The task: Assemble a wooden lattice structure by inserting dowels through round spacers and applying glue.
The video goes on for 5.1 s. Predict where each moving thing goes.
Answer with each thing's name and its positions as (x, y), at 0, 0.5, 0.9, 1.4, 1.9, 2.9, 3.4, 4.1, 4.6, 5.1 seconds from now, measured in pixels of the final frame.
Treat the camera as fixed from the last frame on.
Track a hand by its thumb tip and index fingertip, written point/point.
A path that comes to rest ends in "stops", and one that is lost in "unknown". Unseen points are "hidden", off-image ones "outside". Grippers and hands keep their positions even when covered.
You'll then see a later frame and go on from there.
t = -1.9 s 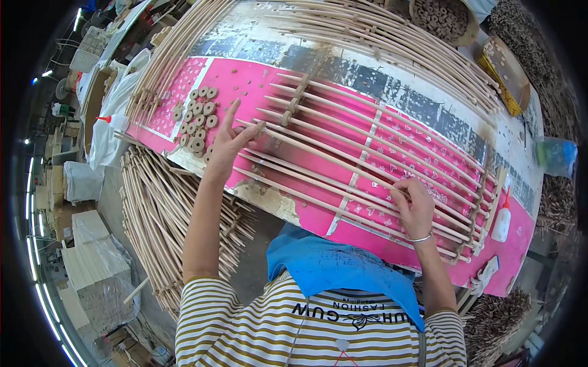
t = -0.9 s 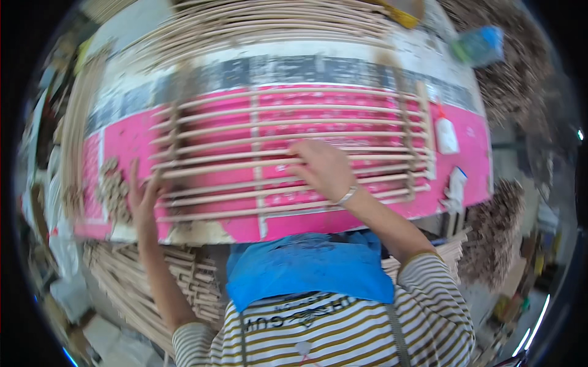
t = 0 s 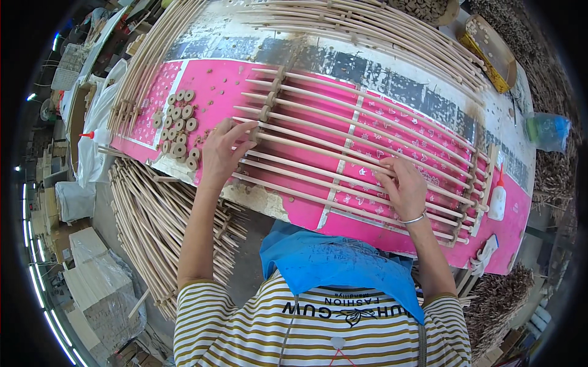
long wooden dowel: (353, 161) (357, 137) (387, 79) (380, 90) (373, 86) stops
round brown spacer: (254, 135) (253, 106) (289, 45) (291, 55) (286, 56) (288, 61) stops
round brown spacer: hidden hidden hidden hidden hidden (194, 124) (193, 119) (231, 127) stops
left hand: (253, 144)/(254, 124) (233, 120)/(223, 89) (226, 127)/(222, 107) (226, 134)/(225, 117) (232, 139)/(231, 122) (194, 127)/(187, 114) (199, 127)/(194, 113) (224, 124)/(234, 124) (230, 127)/(238, 126) (230, 126)/(239, 125)
right hand: (381, 171)/(386, 168) (399, 152)/(403, 148) (404, 83)/(407, 82) (395, 91)/(397, 91) (396, 94)/(398, 91) (388, 170)/(389, 161) (381, 170)/(384, 165) (380, 173)/(382, 167) (373, 171)/(377, 165) (372, 165)/(376, 163)

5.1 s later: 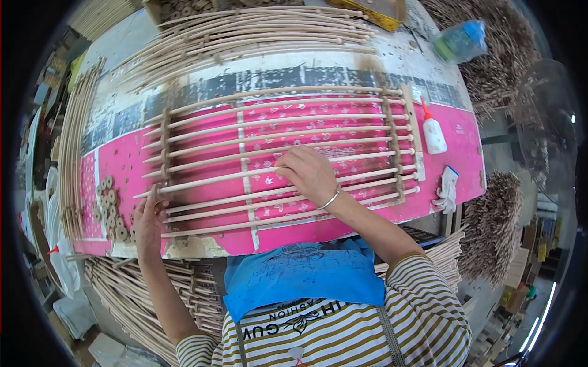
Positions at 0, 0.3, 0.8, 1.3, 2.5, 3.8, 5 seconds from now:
long wooden dowel: (273, 170) (269, 168) (266, 169) (265, 168) (261, 164) stops
long wooden dowel: (276, 191) (276, 191) (276, 191) (276, 191) (271, 187) (260, 182) (267, 181)
round brown spacer: (157, 192) (166, 187) (173, 185) stops
round brown spacer: hidden hidden hidden hidden (116, 216) (156, 201) (169, 203)
left hand: (151, 192)/(159, 187) (161, 194)/(149, 180) (175, 192)/(168, 178) (175, 193)/(169, 180) (122, 215)/(115, 209) (151, 202)/(142, 192) (174, 210)/(165, 193)
right hand: (279, 170)/(283, 165) (293, 167)/(295, 162) (288, 168)/(292, 161) (290, 171)/(293, 160) (300, 190)/(300, 182) (292, 182)/(292, 178) (292, 181)/(295, 177)

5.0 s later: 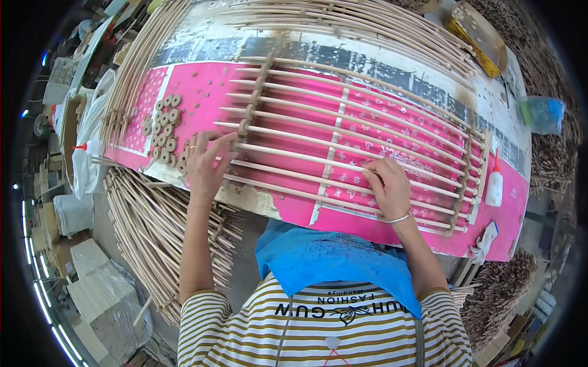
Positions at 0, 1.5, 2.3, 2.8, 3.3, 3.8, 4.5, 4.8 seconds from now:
long wooden dowel: (335, 183) (330, 175) (327, 175) (328, 177) (331, 178) (331, 178) (333, 177) (345, 181)
round brown spacer: hidden (190, 151) (224, 155) (229, 156) (230, 158) (230, 157) (234, 157) (227, 157)
left hand: (233, 154)/(233, 134) (193, 157)/(190, 148) (220, 153)/(196, 130) (225, 154)/(201, 131) (229, 156)/(204, 131) (228, 154)/(220, 136) (233, 155)/(226, 135) (202, 163)/(198, 144)
right hand: (366, 173)/(369, 170) (363, 188)/(365, 182) (363, 186)/(365, 181) (360, 186)/(365, 181) (357, 185)/(362, 183) (356, 183)/(360, 183) (357, 185)/(362, 180) (346, 183)/(351, 180)

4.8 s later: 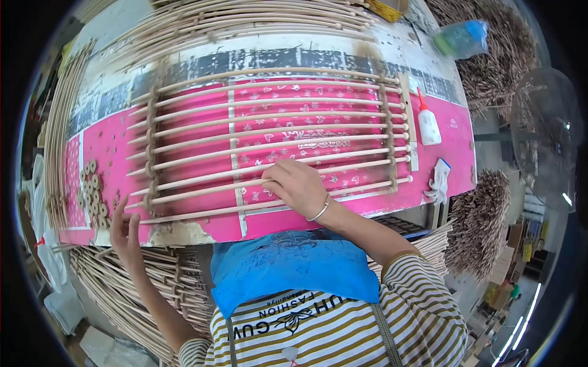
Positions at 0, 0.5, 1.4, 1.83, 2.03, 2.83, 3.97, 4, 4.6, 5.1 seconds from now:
long wooden dowel: (270, 204) (270, 204) (267, 199) (267, 197) (264, 203) (262, 192) (258, 194) (258, 194) (262, 196) (266, 194)
round brown spacer: hidden hidden (122, 215) (123, 213) (123, 215) (137, 219) (157, 214) (157, 214) (163, 218) (156, 213)
left hand: (135, 214)/(126, 198) (156, 212)/(152, 194) (126, 221)/(116, 209) (129, 218)/(118, 206) (129, 217)/(119, 207) (129, 223)/(136, 213) (151, 216)/(159, 212) (151, 217)/(159, 212) (168, 226)/(158, 210) (160, 223)/(150, 208)
right hand: (265, 183)/(268, 178) (272, 184)/(276, 178) (281, 208)/(280, 196) (282, 204)/(280, 196) (284, 206)/(282, 199) (283, 197)/(282, 192) (275, 197)/(278, 193) (274, 197)/(278, 194) (275, 201)/(279, 194) (263, 202)/(265, 194)

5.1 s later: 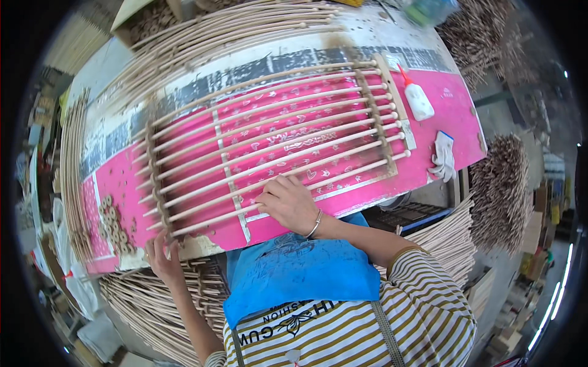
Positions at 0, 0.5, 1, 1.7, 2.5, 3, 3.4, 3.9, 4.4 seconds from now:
long wooden dowel: (244, 84) (244, 84) (244, 84) (244, 84) (244, 84) (244, 84) (244, 84) (244, 84) (236, 93)
long wooden dowel: (266, 182) (266, 182) (266, 182) (259, 186) (82, 199) (74, 190) (77, 184) hidden hidden
long wooden dowel: (271, 202) (282, 200) (273, 198) (258, 204) (82, 208) (76, 189) (80, 183) hidden hidden
round brown spacer: (169, 236) (179, 247) (171, 241) (173, 241) (95, 294) hidden hidden hidden hidden
left hand: (174, 245)/(163, 232) (224, 227)/(217, 211) (239, 214)/(237, 199) (250, 213)/(252, 201) (86, 211)/(82, 207) (78, 191)/(76, 192) (81, 184)/(79, 183) (79, 180)/(72, 172) (195, 129)/(196, 113)
right hand: (261, 209)/(261, 201) (286, 211)/(282, 202) (302, 201)/(302, 193) (324, 188)/(321, 181) (304, 187)/(298, 180) (265, 186)/(258, 181) (254, 186)/(246, 181) (265, 188)/(261, 185) (330, 191)/(328, 185)

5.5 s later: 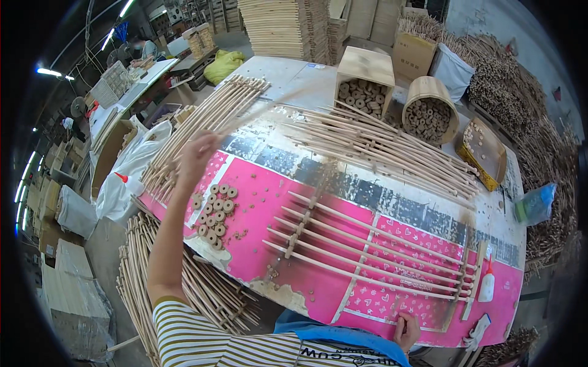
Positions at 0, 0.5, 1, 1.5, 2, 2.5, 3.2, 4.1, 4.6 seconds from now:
long wooden dowel: (234, 124) (222, 129) (218, 134) (219, 134) hidden hidden hidden hidden hidden
long wooden dowel: (237, 128) (226, 132) (223, 136) (224, 137) hidden hidden hidden hidden hidden
pair of wooden dowels: (379, 239) (379, 239) (379, 239) (379, 239) (379, 239) (388, 244) (238, 127) (220, 134) (223, 133)
left hand: (218, 144)/(220, 138) (213, 149)/(210, 148) (208, 163)/(205, 160) (208, 163)/(205, 160) (288, 176)/(294, 164) (345, 241)/(354, 235) (221, 146)/(223, 140) (211, 150)/(209, 146) (215, 154)/(212, 144)

